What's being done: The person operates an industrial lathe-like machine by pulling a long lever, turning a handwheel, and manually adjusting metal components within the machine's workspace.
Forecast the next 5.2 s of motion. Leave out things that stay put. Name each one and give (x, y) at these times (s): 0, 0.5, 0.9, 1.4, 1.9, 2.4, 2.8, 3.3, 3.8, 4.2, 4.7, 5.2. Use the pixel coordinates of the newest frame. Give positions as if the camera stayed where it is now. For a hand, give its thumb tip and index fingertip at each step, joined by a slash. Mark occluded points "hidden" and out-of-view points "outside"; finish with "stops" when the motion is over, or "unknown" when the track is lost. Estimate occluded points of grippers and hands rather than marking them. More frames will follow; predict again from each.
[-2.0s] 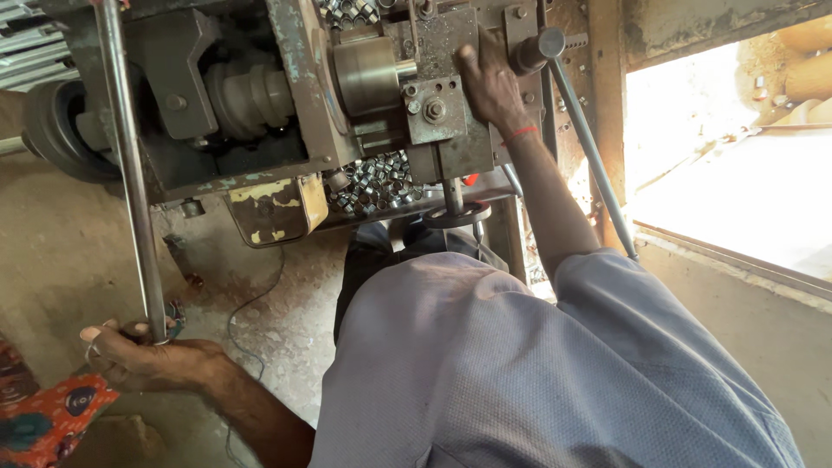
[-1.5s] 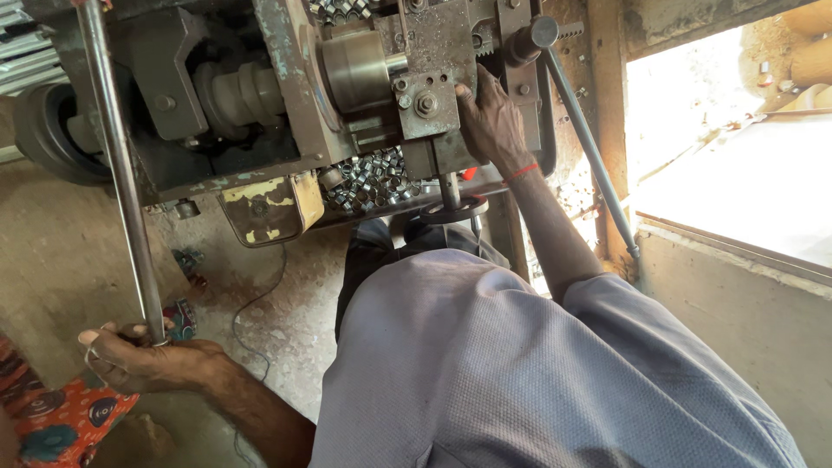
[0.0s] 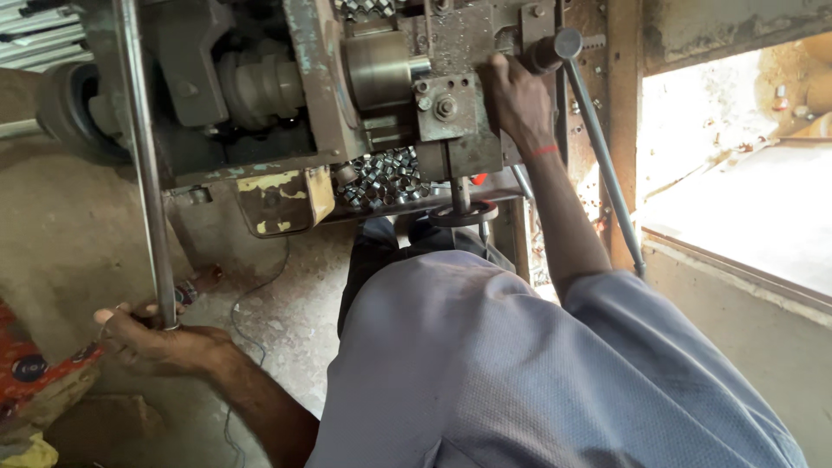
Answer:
long steel lever with red thread: (144, 149) (159, 148) (170, 154) (196, 152) (205, 144) (204, 125) (198, 124) (199, 128) (206, 140) (187, 168) (181, 160) (201, 141)
left hand: (102, 314)/(133, 306) (118, 312)/(148, 312) (120, 310)/(158, 311) (151, 301)/(172, 299) (162, 271)/(193, 265) (175, 252)/(198, 247) (170, 259)/(196, 250) (172, 259)/(199, 252) (167, 277)/(197, 274) (145, 306)/(169, 304) (138, 313)/(167, 307) (190, 295)/(200, 299)

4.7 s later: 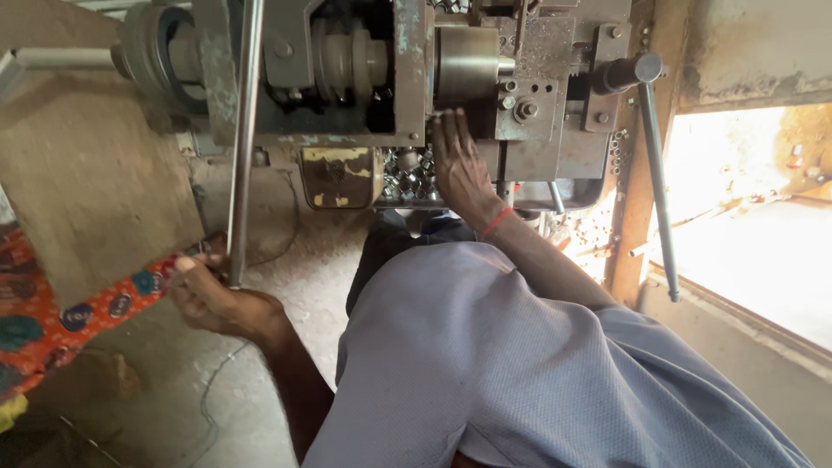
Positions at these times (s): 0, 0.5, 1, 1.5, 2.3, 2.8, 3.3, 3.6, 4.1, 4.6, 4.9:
long steel lever with red thread: (246, 120) (267, 103) (274, 116) (269, 107) (208, 112) (195, 110) (184, 114) (169, 124) (163, 134) stops
left hand: (182, 265)/(208, 265) (232, 256)/(239, 261) (235, 258)/(246, 250) (226, 253)/(242, 254) (79, 307)/(118, 261) (78, 285)/(100, 260) (59, 277)/(84, 264) (21, 285)/(38, 266) (13, 284)/(35, 272) stops
right hand: (446, 157)/(439, 114) (411, 89)/(417, 61) (413, 66)/(415, 38) (430, 178)/(440, 159) (516, 247)/(513, 235) (524, 257)/(520, 257) (487, 212)/(493, 212) (444, 217)/(450, 224) (455, 244)/(453, 250) (474, 247)/(467, 251) (501, 237)/(497, 234)

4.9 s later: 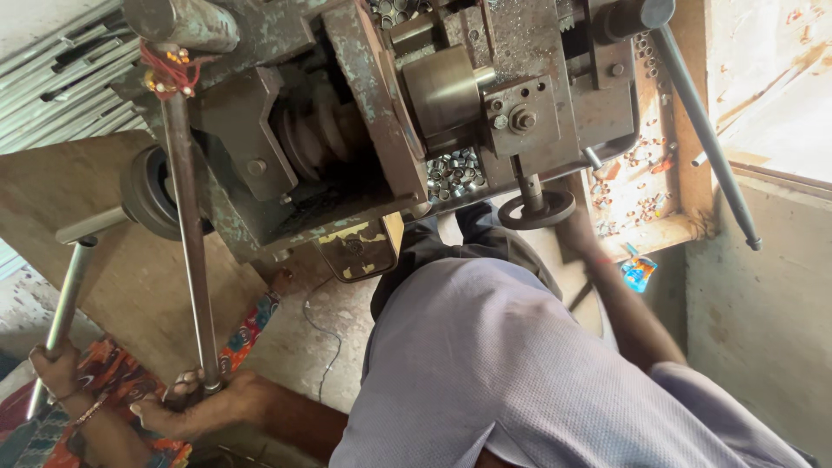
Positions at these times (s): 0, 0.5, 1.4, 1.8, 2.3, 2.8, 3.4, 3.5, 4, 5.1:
left hand: (140, 411)/(151, 397) (147, 418)/(147, 395) (137, 416)/(143, 402) (136, 414)/(142, 402) (138, 409)/(144, 399) (141, 407)/(157, 396) (153, 416)/(170, 400) (138, 417)/(159, 402) (136, 410)/(153, 399) (137, 414)/(146, 397)
right hand: (540, 212)/(535, 209) (597, 198)/(556, 211) (608, 175)/(562, 211) (603, 171)/(545, 188) (519, 218)/(518, 223) (513, 232)/(510, 227) (482, 224)/(489, 229) (491, 231)/(492, 232) (524, 224)/(517, 221) (598, 171)/(544, 184)

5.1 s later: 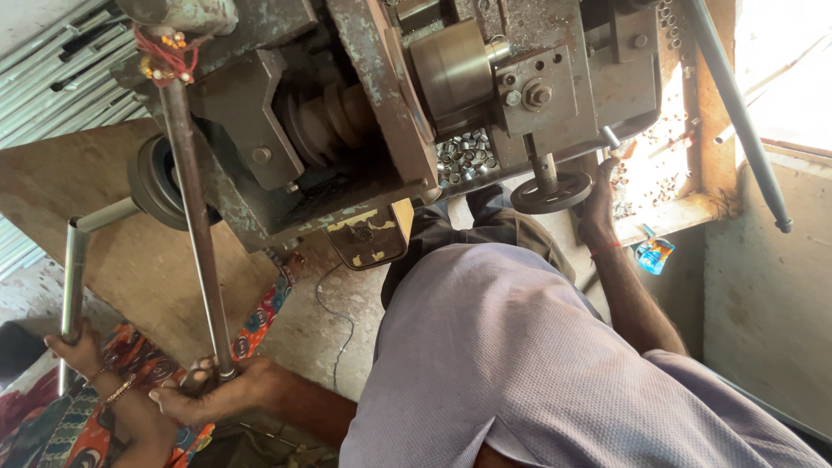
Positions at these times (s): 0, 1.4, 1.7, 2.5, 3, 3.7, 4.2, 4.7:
long steel lever with red thread: (199, 226) (214, 226) (207, 228) (206, 230) (204, 229) (204, 226) (223, 225) (229, 226)
left hand: (158, 398)/(166, 382) (184, 402)/(195, 381) (156, 403)/(173, 386) (165, 400)/(164, 386) (161, 400)/(167, 384) (163, 393)/(174, 382) (200, 401)/(205, 378) (207, 397)/(219, 376)
right hand: (616, 150)/(558, 165) (528, 197)/(526, 187) (552, 207)/(539, 205) (620, 155)/(570, 173) (617, 146)/(557, 166) (544, 194)/(538, 189) (549, 190)/(547, 174) (511, 203)/(509, 187)

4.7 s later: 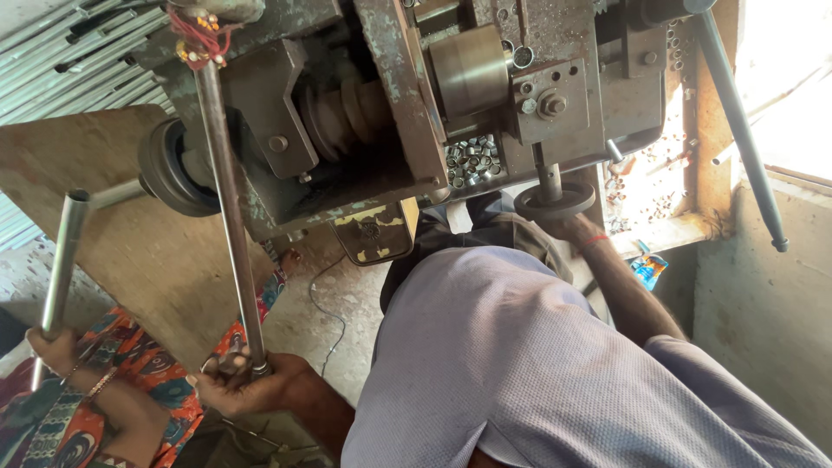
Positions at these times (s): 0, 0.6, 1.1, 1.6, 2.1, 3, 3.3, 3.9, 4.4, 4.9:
long steel lever with red thread: (231, 216) (210, 219) (212, 219) (209, 217) (207, 216) (209, 216) (228, 217) (223, 219) (210, 216) (211, 217)
left hand: (199, 386)/(213, 366) (153, 391)/(167, 373) (149, 390)/(166, 369) (147, 387)/(170, 370) (146, 387)/(166, 369) (151, 387)/(163, 366) (181, 391)/(203, 368) (171, 392)/(192, 370) (149, 389)/(166, 369) (147, 388)/(169, 370)
right hand: (512, 209)/(511, 194) (515, 225)/(518, 230) (545, 210)/(540, 215) (627, 171)/(588, 171) (617, 159)/(560, 173) (544, 220)/(532, 217) (546, 197)/(546, 180) (512, 204)/(518, 198) (545, 207)/(542, 206) (625, 169)/(578, 182)

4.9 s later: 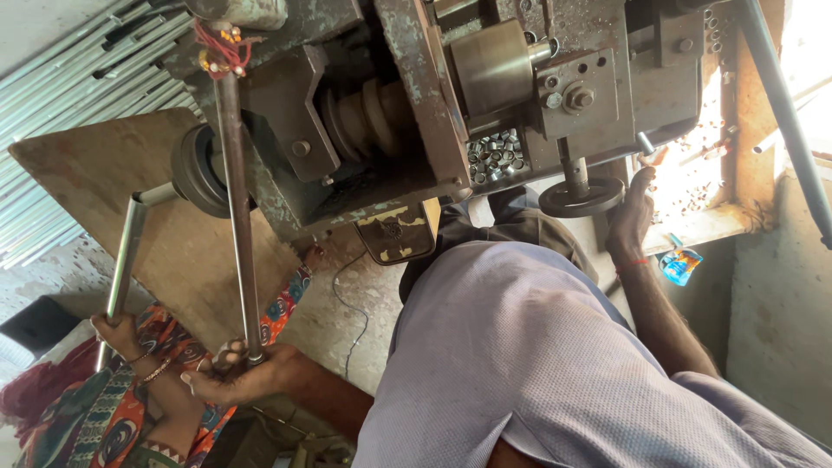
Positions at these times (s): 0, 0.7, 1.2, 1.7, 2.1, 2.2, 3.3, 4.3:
long steel lever with red thread: (239, 217) (238, 214) (239, 213) (258, 214) (240, 210) stops
left hand: (184, 380)/(204, 363) (189, 385)/(198, 363) (189, 381)/(200, 361) (249, 372)/(241, 363) (192, 386)/(199, 358) (188, 385)/(189, 359) (190, 378)/(196, 356) (186, 375)/(202, 355)
right hand: (656, 161)/(605, 176) (646, 146)/(580, 164) (552, 201)/(551, 200) (572, 205)/(566, 196) (552, 215)/(544, 223) (574, 208)/(565, 208) (656, 148)/(592, 170) (590, 196)/(574, 195)

